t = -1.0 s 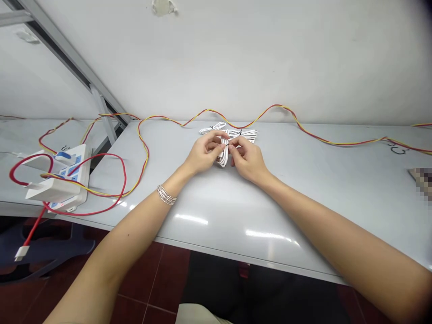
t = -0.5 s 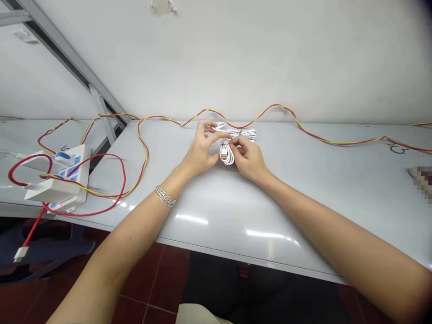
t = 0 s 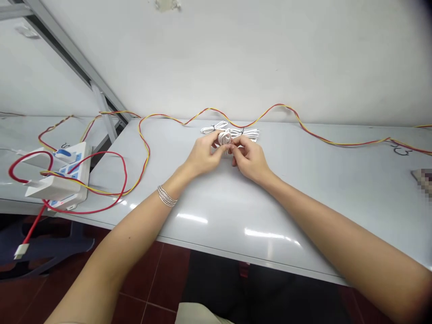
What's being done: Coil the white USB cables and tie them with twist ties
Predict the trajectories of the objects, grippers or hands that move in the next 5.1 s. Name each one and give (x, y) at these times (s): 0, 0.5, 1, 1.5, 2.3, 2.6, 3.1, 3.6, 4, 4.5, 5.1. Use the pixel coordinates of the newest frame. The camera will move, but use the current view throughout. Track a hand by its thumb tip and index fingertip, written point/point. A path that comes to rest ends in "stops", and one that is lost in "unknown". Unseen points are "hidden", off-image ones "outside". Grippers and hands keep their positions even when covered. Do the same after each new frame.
coiled white USB cable: (225, 140) (223, 141) (220, 144) (222, 145) stops
left hand: (231, 145)/(230, 143) (233, 142)/(228, 142) (230, 142)/(226, 143) (232, 143)/(225, 145) (228, 143)/(222, 145) (227, 144)/(224, 141) (225, 143)/(226, 142) (226, 143)/(227, 138) (227, 146)/(230, 138) (222, 143)/(224, 137) (227, 145)/(230, 137)
right hand: (230, 147)/(231, 149) (230, 148)/(229, 150) (227, 151)/(226, 150) (227, 149)/(225, 149) (229, 150)/(227, 151) (227, 148)/(228, 151) (222, 153)/(226, 151) (226, 149)/(229, 152) (228, 150)/(229, 151) (227, 148)/(227, 147) (223, 152)/(228, 154)

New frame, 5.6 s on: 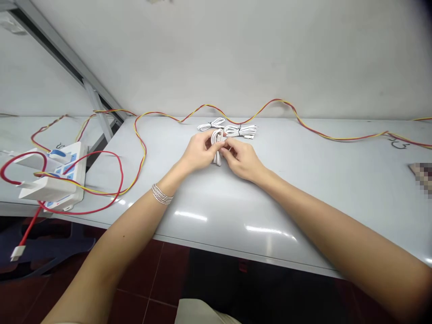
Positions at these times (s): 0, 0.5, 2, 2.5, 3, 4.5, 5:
coiled white USB cable: (217, 147) (217, 146) (221, 148) (224, 147) (224, 144) (227, 146) (229, 137)
left hand: (225, 142)/(226, 137) (225, 140)/(225, 135) (229, 143)/(225, 138) (227, 144)/(225, 137) (225, 146)/(226, 134) (224, 148)/(227, 134) (230, 147)/(225, 145)
right hand: (221, 149)/(223, 155) (221, 147)/(225, 156) (218, 145)/(226, 146) (224, 144)/(226, 145) (225, 142)/(229, 143) (226, 138)/(231, 141) (225, 138)/(231, 142)

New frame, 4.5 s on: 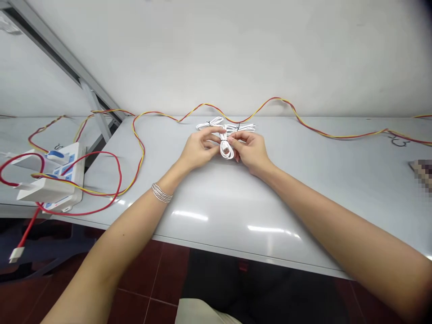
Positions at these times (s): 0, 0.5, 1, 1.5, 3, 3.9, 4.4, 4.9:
coiled white USB cable: (225, 145) (228, 136) (222, 141) (225, 143) (220, 142) (217, 138) stops
left hand: (222, 147)/(226, 133) (228, 146)/(224, 145) (226, 138)/(217, 154) (224, 140)/(222, 151) (226, 132)/(214, 152) (222, 127)/(217, 148) (221, 127)/(216, 147) (226, 139)/(222, 141)

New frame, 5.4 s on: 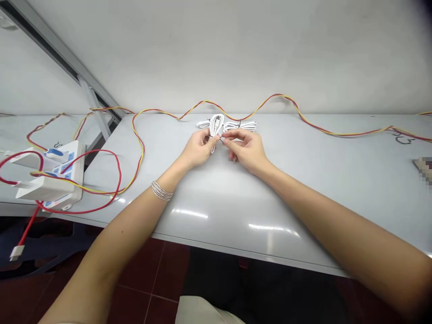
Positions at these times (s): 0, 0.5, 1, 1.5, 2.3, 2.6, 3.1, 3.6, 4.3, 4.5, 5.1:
coiled white USB cable: (216, 132) (218, 134) (221, 133) (220, 133) (216, 135) (215, 128) (217, 128) (219, 131) (224, 134) stops
left hand: (225, 135)/(218, 141) (226, 140)/(221, 141) (223, 140)/(223, 133) (227, 143)/(221, 129) (225, 145)/(220, 128) (222, 138)/(215, 123) (226, 144)/(219, 128) (225, 143)/(221, 129) (220, 147)/(228, 133) stops
right hand: (222, 140)/(223, 137) (221, 142)/(224, 140) (224, 139)/(227, 138) (225, 140)/(229, 138) (222, 141)/(226, 135) (218, 147)/(219, 137) (216, 145)/(221, 144) (218, 137)/(223, 140) (226, 128)/(227, 121) (229, 126)/(228, 127) (228, 127)/(231, 132)

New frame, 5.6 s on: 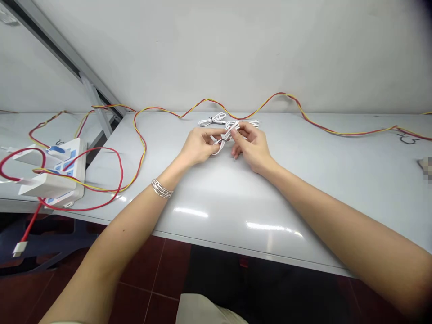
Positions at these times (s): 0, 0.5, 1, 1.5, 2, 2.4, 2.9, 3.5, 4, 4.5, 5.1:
coiled white USB cable: (225, 136) (225, 132) (211, 125) (227, 130) (224, 136) (221, 134) (221, 136) (218, 139) (215, 139) (223, 128) (218, 127)
left hand: (219, 147)/(228, 136) (223, 141)/(223, 133) (228, 130)/(220, 140) (224, 138)/(217, 141) (218, 136)/(214, 136) (213, 131)/(209, 130) (215, 132)/(210, 138) (214, 130)/(214, 127) (212, 127)/(213, 122) (221, 122)/(218, 119) (226, 124)/(219, 116)
right hand: (229, 128)/(231, 131) (232, 124)/(232, 129) (225, 129)/(227, 132) (230, 126)/(227, 128) (221, 137)/(227, 138) (222, 141)/(223, 135) (221, 142)/(222, 137) (215, 150)/(217, 138) (215, 150)/(215, 140) (219, 139)/(224, 135) (218, 144)/(222, 136)

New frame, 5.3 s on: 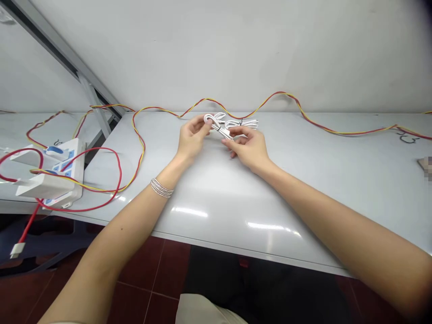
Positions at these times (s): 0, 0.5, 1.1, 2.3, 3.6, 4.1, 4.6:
coiled white USB cable: (219, 127) (224, 135) (224, 138) hidden hidden hidden hidden
coiled white USB cable: (211, 119) (211, 119) (211, 119) (228, 128) (221, 134) stops
left hand: (217, 118)/(215, 118) (212, 135)/(212, 130) (212, 136)/(212, 135) (222, 133)/(220, 131) (226, 141)/(221, 140) (221, 139)/(218, 137) (222, 140)/(222, 138)
right hand: (220, 141)/(226, 133) (234, 141)/(232, 131) (236, 144)/(232, 133) (222, 132)/(221, 130) (223, 137)/(224, 140) stops

